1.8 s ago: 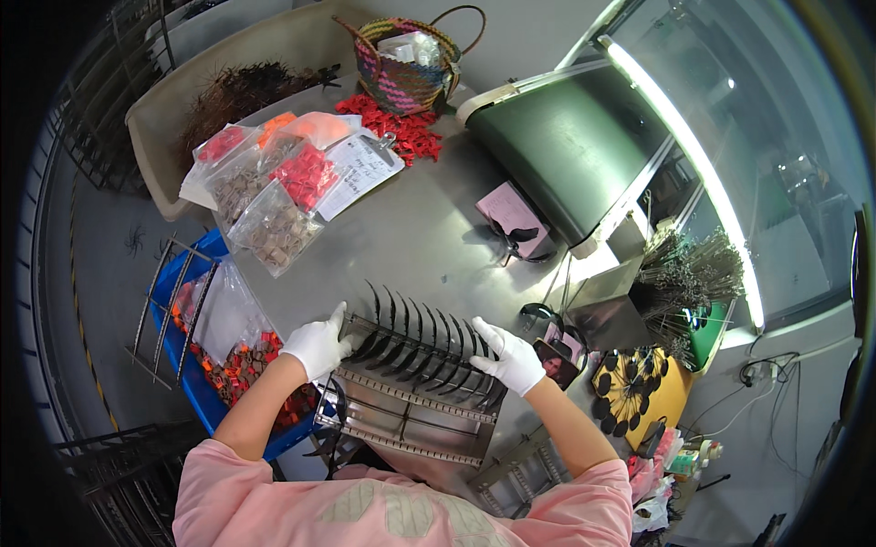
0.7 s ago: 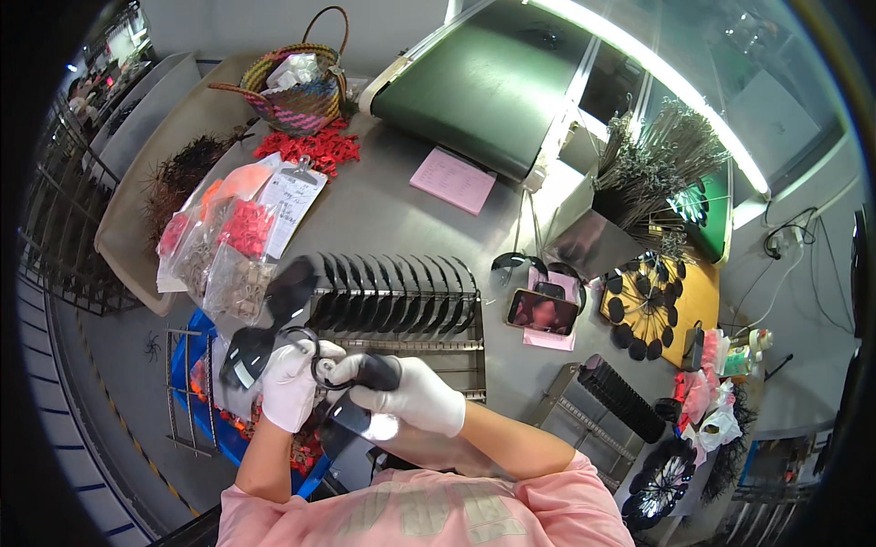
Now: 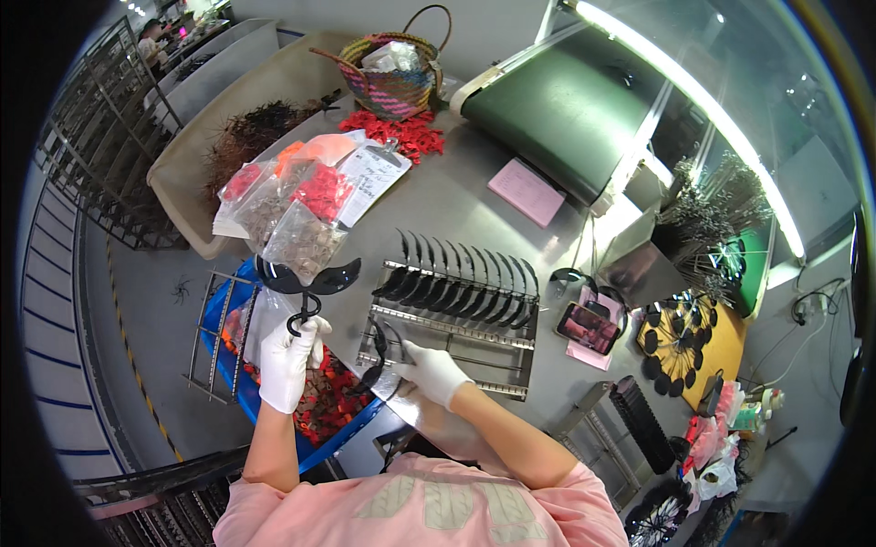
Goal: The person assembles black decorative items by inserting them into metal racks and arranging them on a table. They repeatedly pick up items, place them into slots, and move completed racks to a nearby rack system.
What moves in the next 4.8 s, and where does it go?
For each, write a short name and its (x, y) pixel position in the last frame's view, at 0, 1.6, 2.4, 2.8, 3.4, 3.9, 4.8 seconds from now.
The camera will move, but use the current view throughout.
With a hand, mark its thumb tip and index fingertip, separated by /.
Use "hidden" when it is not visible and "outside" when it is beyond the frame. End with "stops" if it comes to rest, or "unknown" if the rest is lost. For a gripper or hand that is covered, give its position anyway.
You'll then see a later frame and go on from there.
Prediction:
black ring-shaped lens clip: (304, 313) (369, 368) hidden hidden hidden hidden hidden
curved black visor lens: (389, 356) (389, 337) hidden hidden hidden hidden hidden
curved black visor lens: (308, 280) (417, 396) (387, 366) hidden hidden hidden hidden
black spoked lens holder wheel: hidden (728, 263) (728, 263) (728, 263) (728, 263) (729, 279) (711, 519)
black spoked lens holder wheel: (679, 338) (679, 338) (679, 338) (679, 338) (680, 311) stops
left hand: (312, 320)/(325, 331) (368, 379)/(367, 379) (369, 308)/(379, 289) (473, 365)/(490, 356) (561, 474)/(561, 467) (563, 479)/(564, 472) (650, 495)/(691, 450)
right hand: (393, 366)/(396, 361) (410, 383)/(387, 363) (389, 368)/(399, 369) (471, 388)/(471, 380) (701, 306)/(697, 306) (718, 294)/(716, 290) (657, 497)/(699, 468)

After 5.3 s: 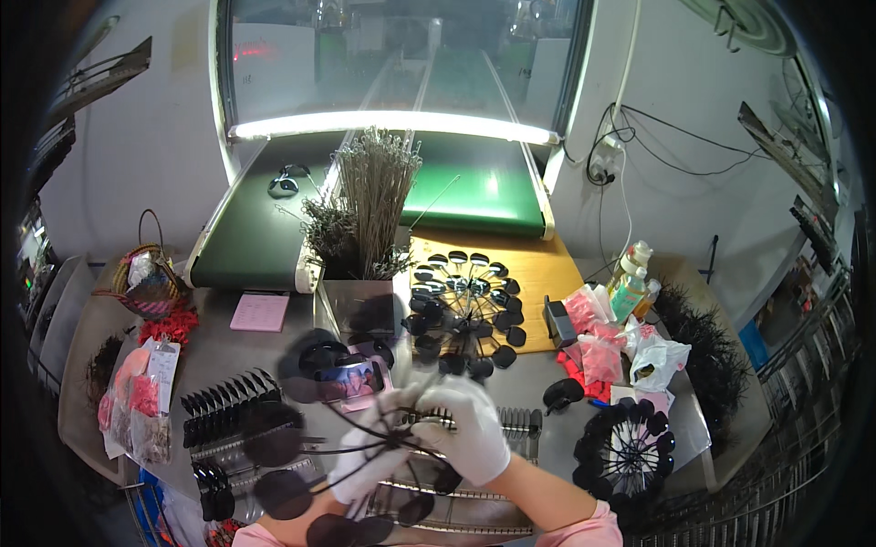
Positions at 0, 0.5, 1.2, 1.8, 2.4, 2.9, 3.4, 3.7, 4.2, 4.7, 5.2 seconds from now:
black spoked lens holder wheel: (393, 439) (198, 435) (221, 436) (369, 546) (346, 536) outside (387, 514) (376, 495) (441, 536) (481, 540) (467, 531)
black spoked lens holder wheel: (467, 293) (469, 301) (527, 304) (395, 489) (384, 464) (411, 473) (418, 446) (411, 437) (490, 464) (522, 478) (515, 460)
stack of dark lenses: hidden hidden hidden hidden hidden hidden (411, 524) (415, 510) (458, 514) hidden hidden
left hand: (397, 452)/(391, 400) (214, 435)/(179, 392) (226, 446)/(204, 385) (375, 544)/(408, 472) (389, 487)/(393, 457) (430, 519)/(425, 482) (412, 488)/(442, 456) (415, 476)/(444, 431) (484, 497)/(503, 444) (509, 512)/(515, 452) (526, 502)/(516, 436)
right hand: (425, 421)/(433, 406) (475, 284)/(476, 284) (535, 299)/(532, 300) (413, 511)/(411, 503) (449, 493)/(431, 489) outside/(387, 515) (390, 531)/(382, 504) (394, 515)/(400, 488) (441, 498)/(437, 475) (465, 473)/(454, 454) (479, 451)/(471, 429)

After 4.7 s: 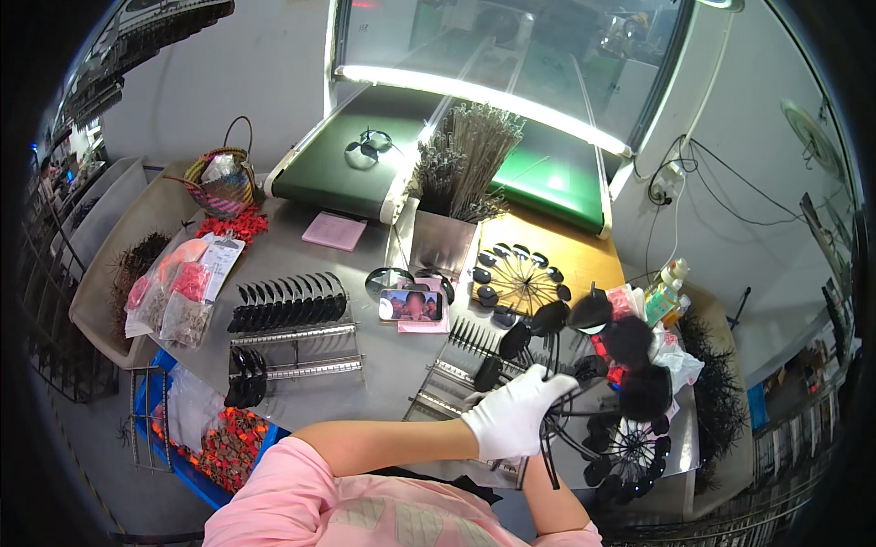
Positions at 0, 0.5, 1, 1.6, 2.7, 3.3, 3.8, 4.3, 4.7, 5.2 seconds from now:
black spoked lens holder wheel: (552, 406) (553, 385) (549, 380) (567, 386) (550, 394) (536, 399) (536, 387) (538, 386) (308, 256) hidden
black spoked lens holder wheel: (558, 406) (558, 385) (555, 379) (572, 389) (555, 397) (541, 402) (542, 390) (543, 389) (313, 260) hidden
stack of dark lenses: hidden hidden hidden (513, 456) (471, 456) (459, 446) (453, 435) (460, 435) (528, 433) (563, 441)
left hand: (541, 436)/(560, 378) (560, 425)/(564, 363) (562, 419)/(562, 361) (548, 377)/(615, 401) (528, 380)/(602, 412) (513, 396)/(594, 353) (510, 407)/(566, 329) (516, 411)/(549, 329) (315, 246)/(334, 215) (533, 433)/(546, 418)
right hand: (500, 405)/(492, 389) (516, 389)/(511, 370) (516, 394)/(519, 369) (519, 453)/(481, 454) (483, 453)/(439, 443) (453, 445)/(435, 417) (447, 427)/(438, 405) (440, 422)/(447, 391) (504, 442)/(527, 404) (532, 443)/(564, 409)

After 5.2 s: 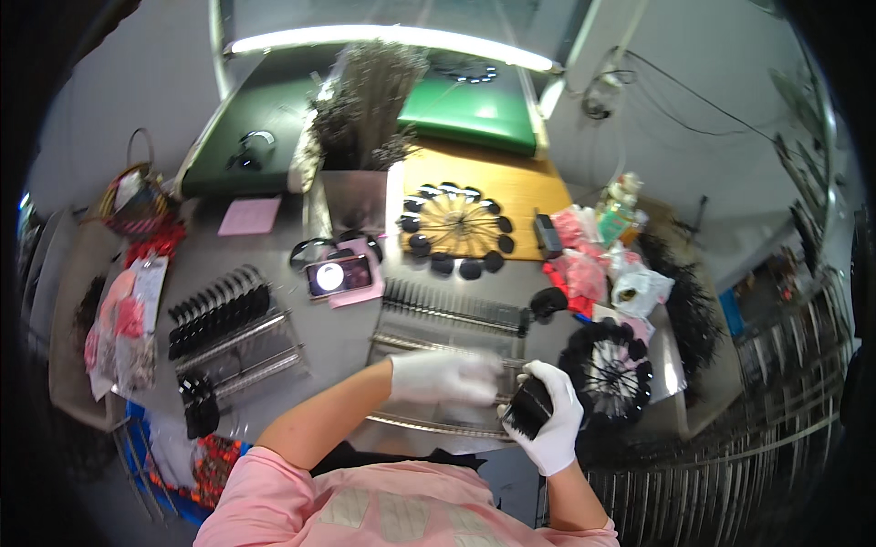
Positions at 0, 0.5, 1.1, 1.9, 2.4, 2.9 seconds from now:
stack of dark lenses: (528, 406) (399, 404) (425, 333) (430, 353) (415, 342) (415, 342)
small stack of dark lenses: hidden hidden (382, 383) (390, 414) (415, 405) (472, 368)
left hand: (493, 402)/(506, 378) (401, 431)/(413, 410) (403, 390)/(416, 412) (398, 421)/(407, 417) (430, 420)/(440, 406) (446, 427)/(440, 405)
right hand: (495, 411)/(522, 369) (400, 437)/(403, 373) (413, 357)/(429, 316) (447, 378)/(450, 338) (426, 430)/(416, 371) (479, 382)/(481, 347)

